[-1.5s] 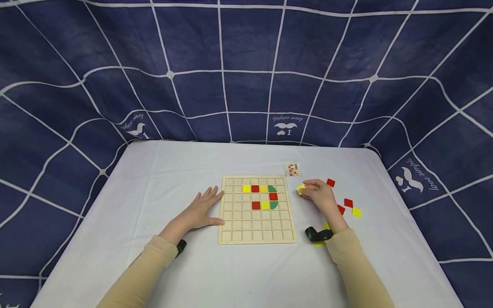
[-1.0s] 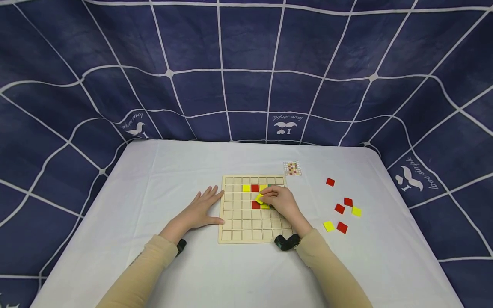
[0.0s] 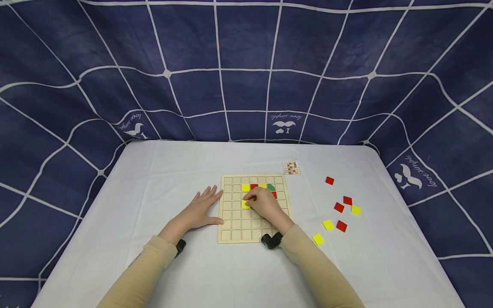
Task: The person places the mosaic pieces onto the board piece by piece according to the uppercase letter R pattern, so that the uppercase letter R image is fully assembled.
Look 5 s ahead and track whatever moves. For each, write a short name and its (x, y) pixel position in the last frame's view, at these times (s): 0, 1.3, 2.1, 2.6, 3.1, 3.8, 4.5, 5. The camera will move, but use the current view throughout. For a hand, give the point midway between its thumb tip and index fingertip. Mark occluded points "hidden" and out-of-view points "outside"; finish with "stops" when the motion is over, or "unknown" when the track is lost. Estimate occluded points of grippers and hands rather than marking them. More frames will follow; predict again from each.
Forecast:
red square tile: (329, 181) hidden (330, 181) (307, 180) (272, 185) (247, 194) stops
right hand: (241, 204) (322, 173) (327, 183) (307, 181) (272, 186) (245, 194) (243, 197) (266, 185)

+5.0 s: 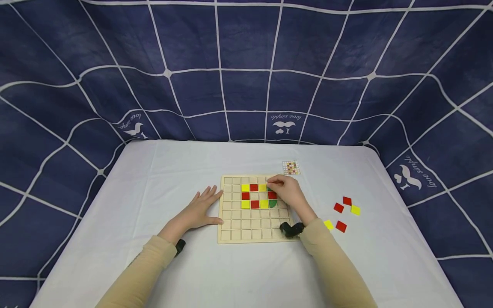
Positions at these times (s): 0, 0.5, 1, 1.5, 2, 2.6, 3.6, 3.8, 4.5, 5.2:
red square tile: (347, 201) (347, 201) (347, 201) (347, 200) (341, 195) (283, 200) (245, 214) stops
right hand: (266, 185) (318, 185) (346, 196) (345, 202) (338, 197) (281, 201) (241, 215) (241, 215) (284, 202) (324, 223)

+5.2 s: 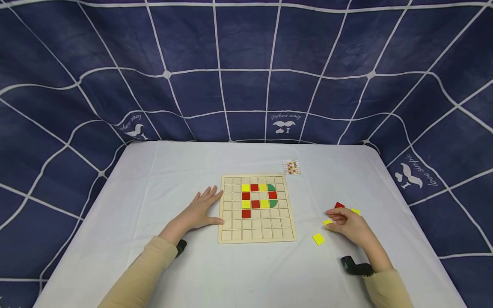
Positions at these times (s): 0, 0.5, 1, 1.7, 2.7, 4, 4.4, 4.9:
yellow square tile: (328, 222) (325, 221) (311, 217) (257, 218) (246, 223) stops
right hand: (325, 223) (324, 227) (311, 220) (255, 221) (243, 225) (331, 195) (336, 207) (334, 206)

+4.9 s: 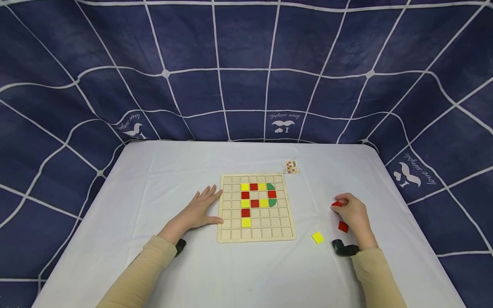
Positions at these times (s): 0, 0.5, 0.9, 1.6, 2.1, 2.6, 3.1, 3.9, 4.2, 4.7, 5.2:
red square tile: (337, 204) (299, 205) (262, 220) (246, 231) stops
yellow square tile: (354, 212) (354, 212) (354, 212) (354, 212) (354, 212) (354, 212) (354, 212) (355, 212) (353, 212) (312, 204) (265, 210)
right hand: (333, 205) (296, 206) (257, 223) (241, 234) (241, 235) (242, 236) (289, 213) (353, 214) (352, 214) (311, 205) (264, 211)

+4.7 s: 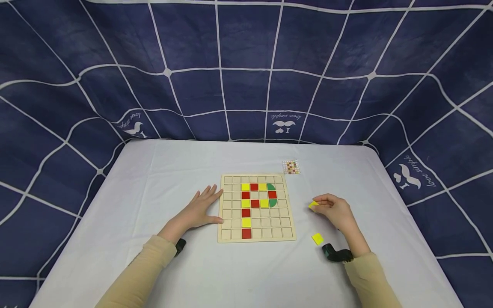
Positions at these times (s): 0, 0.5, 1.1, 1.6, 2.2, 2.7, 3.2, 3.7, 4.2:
yellow square tile: (313, 204) (266, 210) (255, 213) stops
red square tile: (343, 228) (343, 228) (343, 228) (343, 228) (343, 228) (343, 228) (344, 225) (319, 216) (279, 214)
right hand: (312, 206) (264, 211) (252, 214) (253, 213) (305, 206) (338, 221) (339, 229) (317, 219) (277, 217)

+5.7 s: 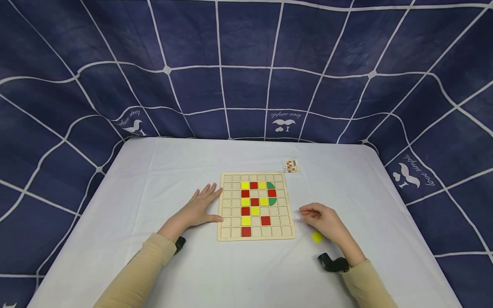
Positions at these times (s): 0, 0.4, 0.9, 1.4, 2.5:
yellow square tile: (317, 237) (317, 237) (316, 234) (314, 228) (276, 230)
right hand: (300, 217) (313, 231) (312, 238) (309, 231) (272, 231)

